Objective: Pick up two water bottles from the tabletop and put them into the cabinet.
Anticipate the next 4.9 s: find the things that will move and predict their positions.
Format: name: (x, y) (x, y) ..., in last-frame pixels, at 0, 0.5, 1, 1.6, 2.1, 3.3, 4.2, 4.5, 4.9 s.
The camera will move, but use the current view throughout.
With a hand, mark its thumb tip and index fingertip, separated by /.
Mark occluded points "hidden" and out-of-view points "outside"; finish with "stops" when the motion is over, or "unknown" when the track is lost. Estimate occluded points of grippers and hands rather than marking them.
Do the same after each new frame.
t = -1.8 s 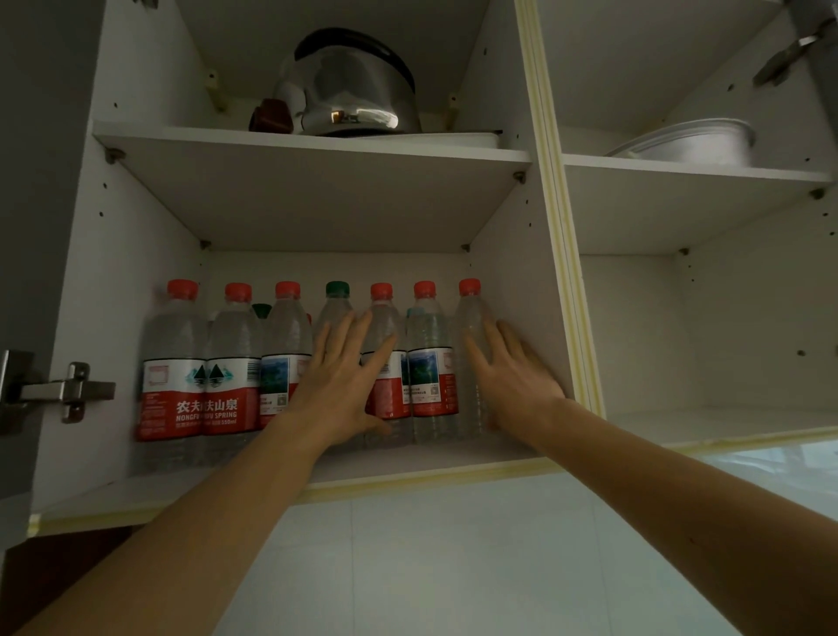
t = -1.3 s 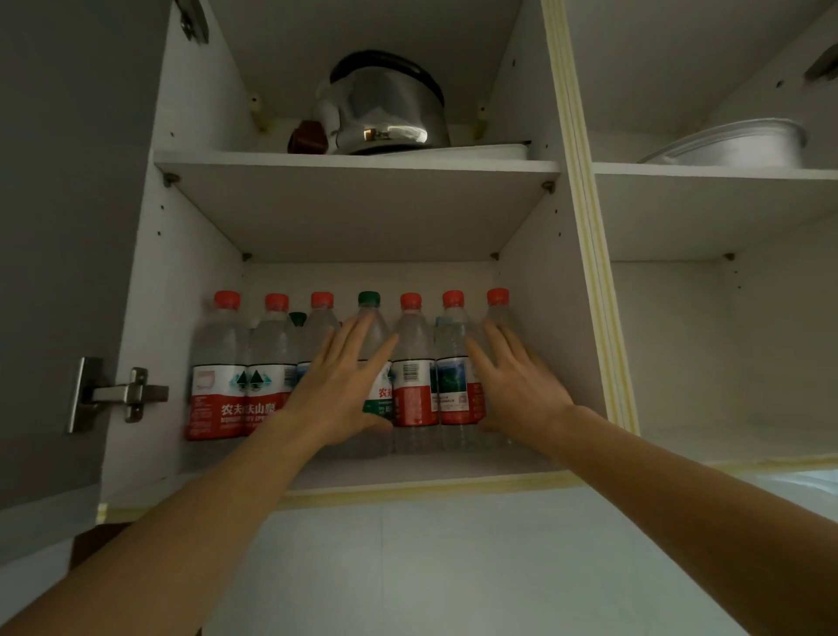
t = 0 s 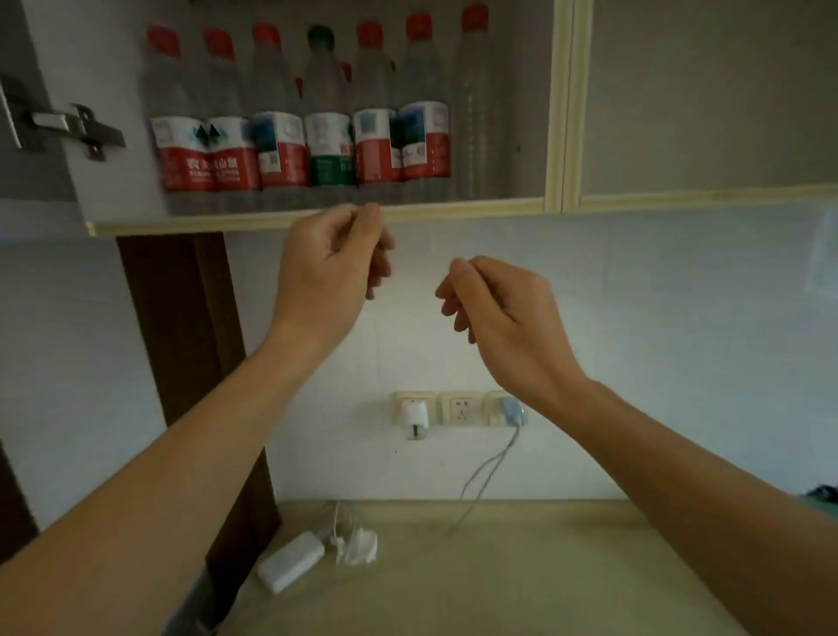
green-label water bottle: hidden outside outside outside (499, 598) (496, 608) (525, 582) (618, 509) outside
green-label water bottle: hidden outside outside outside (551, 602) (553, 614) (619, 591) (808, 540) outside
left hand: (373, 208)/(393, 246) (489, 538)/(484, 562) outside outside/(486, 632) (493, 560)/(486, 531) (514, 630)/(477, 567) (548, 605)/(500, 550) (627, 528)/(551, 442) outside/(764, 43)
right hand: (460, 263)/(441, 301) (571, 547)/(578, 599) outside outside (532, 573)/(536, 542) outside/(550, 581) (579, 619)/(603, 564) (690, 542)/(728, 467) outside

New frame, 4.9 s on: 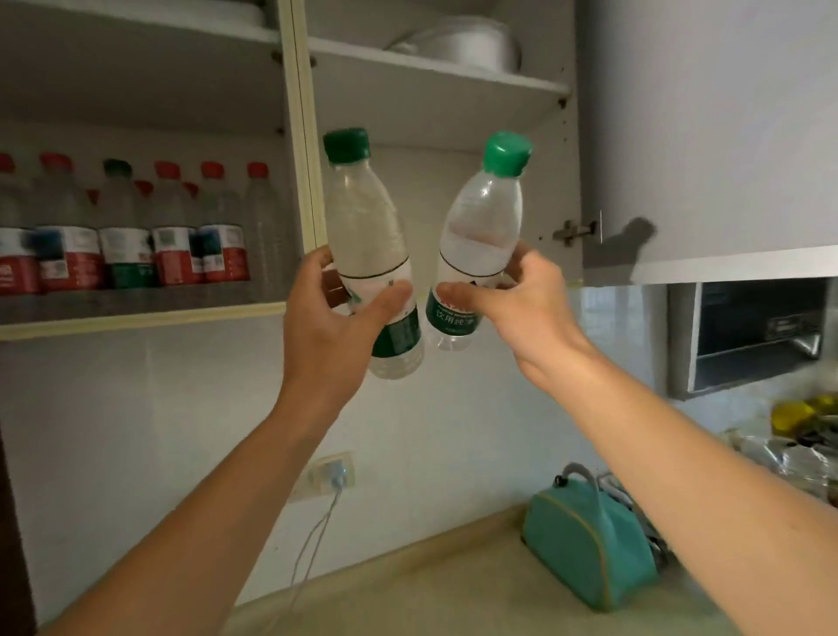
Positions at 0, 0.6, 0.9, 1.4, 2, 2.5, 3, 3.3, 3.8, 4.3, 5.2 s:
green-label water bottle: (373, 260) (403, 219) (404, 224) (387, 231) (387, 229) (398, 244) stops
green-label water bottle: (475, 245) (478, 222) (458, 221) (436, 227) (434, 227) (434, 236) stops
white-capped bottle with red and white label: outside outside outside outside outside outside outside outside outside outside (438, 590)
green-label bottle with yellow neck ring: outside outside outside outside outside outside outside outside outside (500, 629) (473, 581)
left hand: (404, 286)/(356, 246) (437, 232)/(402, 203) (436, 220)/(420, 214) (422, 231)/(405, 225) (421, 227)/(399, 214) (434, 306)/(424, 334) (437, 525)/(438, 556) (458, 630)/outside outside (422, 590)/(417, 584) (424, 579)/(410, 560)
right hand: (438, 293)/(468, 249) (465, 244)/(479, 219) (453, 228)/(461, 222) (437, 234)/(444, 234) (451, 231)/(462, 219) (470, 333)/(486, 363) (489, 519)/(517, 539) (497, 617)/(502, 621) outside (461, 578)/(455, 562) (458, 563)/(454, 544)

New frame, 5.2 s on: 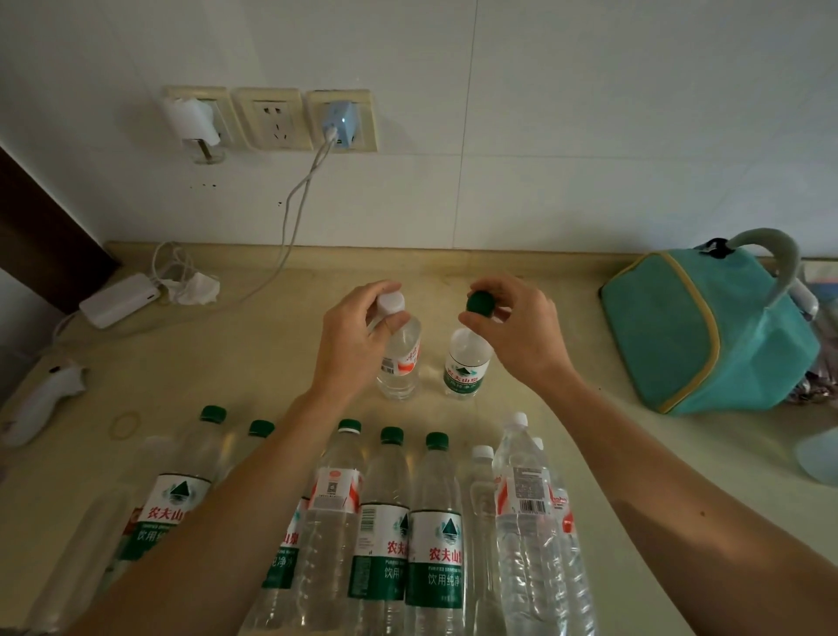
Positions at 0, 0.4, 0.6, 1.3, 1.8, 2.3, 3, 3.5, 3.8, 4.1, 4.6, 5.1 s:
white-capped bottle with red and white label: (398, 349) (396, 345) (395, 342) (394, 326) hidden hidden hidden hidden hidden hidden hidden hidden
green-label bottle with yellow neck ring: (469, 349) (469, 347) (471, 346) (484, 315) hidden hidden hidden hidden hidden hidden hidden hidden
left hand: (405, 315)/(396, 285) (421, 346)/(384, 295) (428, 372)/(380, 326) (425, 351)/(386, 307) (304, 99)/outside unknown
right hand: (463, 315)/(471, 288) (453, 366)/(485, 315) (451, 377)/(475, 334) (458, 344)/(491, 304) unknown

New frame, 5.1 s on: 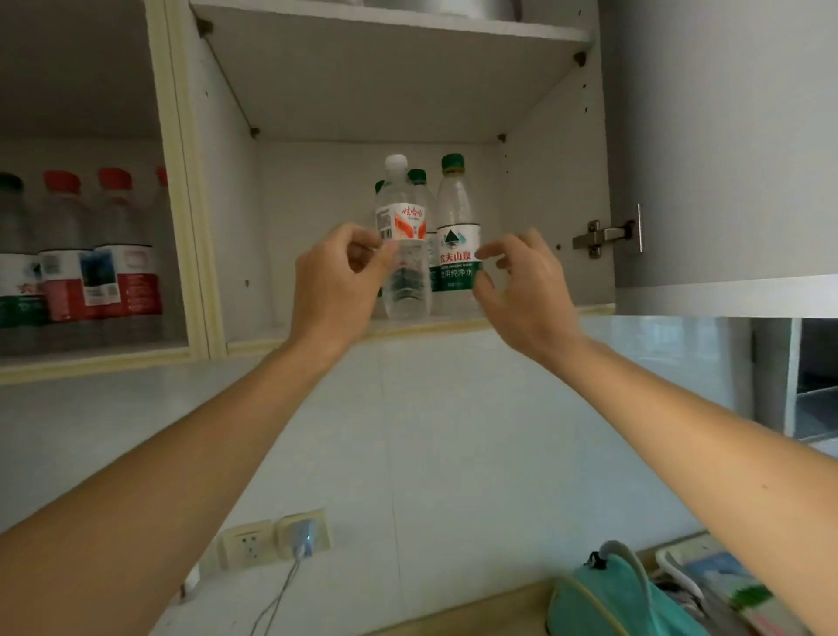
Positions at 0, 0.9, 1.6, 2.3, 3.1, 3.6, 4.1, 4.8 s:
white-capped bottle with red and white label: outside outside outside outside outside outside outside (366, 334)
white-capped bottle with red and white label: outside outside outside outside outside outside outside (550, 301)
left hand: (395, 237)/(383, 242) outside outside outside outside outside outside (402, 372)/(359, 327)
right hand: (480, 274)/(481, 254) outside outside outside outside outside outside (503, 352)/(528, 318)

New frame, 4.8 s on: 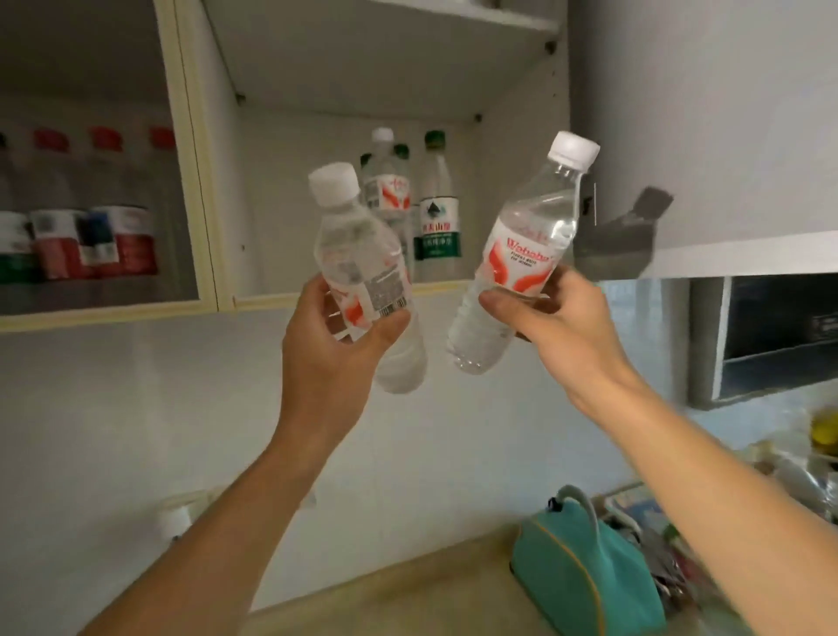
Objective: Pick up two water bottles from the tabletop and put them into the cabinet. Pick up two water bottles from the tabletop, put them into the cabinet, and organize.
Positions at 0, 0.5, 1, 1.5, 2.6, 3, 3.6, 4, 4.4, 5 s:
white-capped bottle with red and white label: (369, 281) (392, 169) (426, 211) (437, 216) stops
white-capped bottle with red and white label: (520, 256) (526, 159) (508, 196) (503, 207) stops
left hand: (401, 311)/(362, 277) (426, 167)/(401, 146) (449, 196)/(434, 194) (462, 207)/(444, 211) (447, 251)/(445, 260) (413, 432)/(412, 451) outside outside outside (424, 634)/(419, 614)
right hand: (482, 296)/(502, 272) (496, 181)/(511, 170) (488, 209)/(502, 204) (484, 224)/(492, 217) (497, 313)/(488, 304) (473, 489)/(466, 489) outside outside outside (461, 628)/(459, 605)

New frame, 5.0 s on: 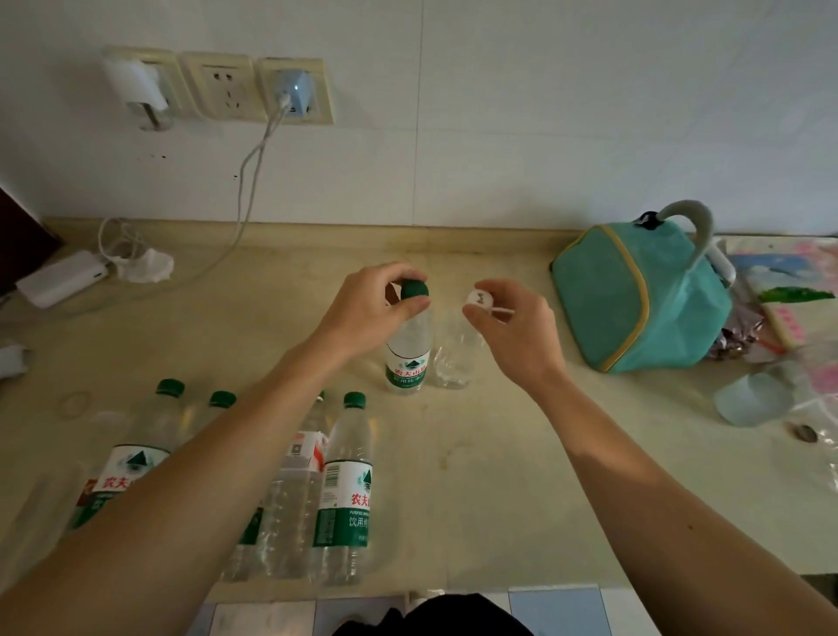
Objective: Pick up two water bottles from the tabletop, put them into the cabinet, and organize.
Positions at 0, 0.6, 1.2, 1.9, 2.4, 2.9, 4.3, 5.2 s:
green-label water bottle: (409, 341) (418, 329) (422, 308) hidden hidden hidden hidden hidden
clear unlabeled bottle with white cap: (461, 344) (467, 329) (465, 320) (557, 153) hidden hidden hidden hidden
left hand: (423, 298)/(424, 278) (437, 359)/(413, 307) (433, 367)/(401, 332) (441, 200)/(384, 114) unknown
right hand: (469, 307)/(476, 285) (450, 334)/(485, 300) (438, 360)/(456, 338) (478, 219)/(523, 163) unknown

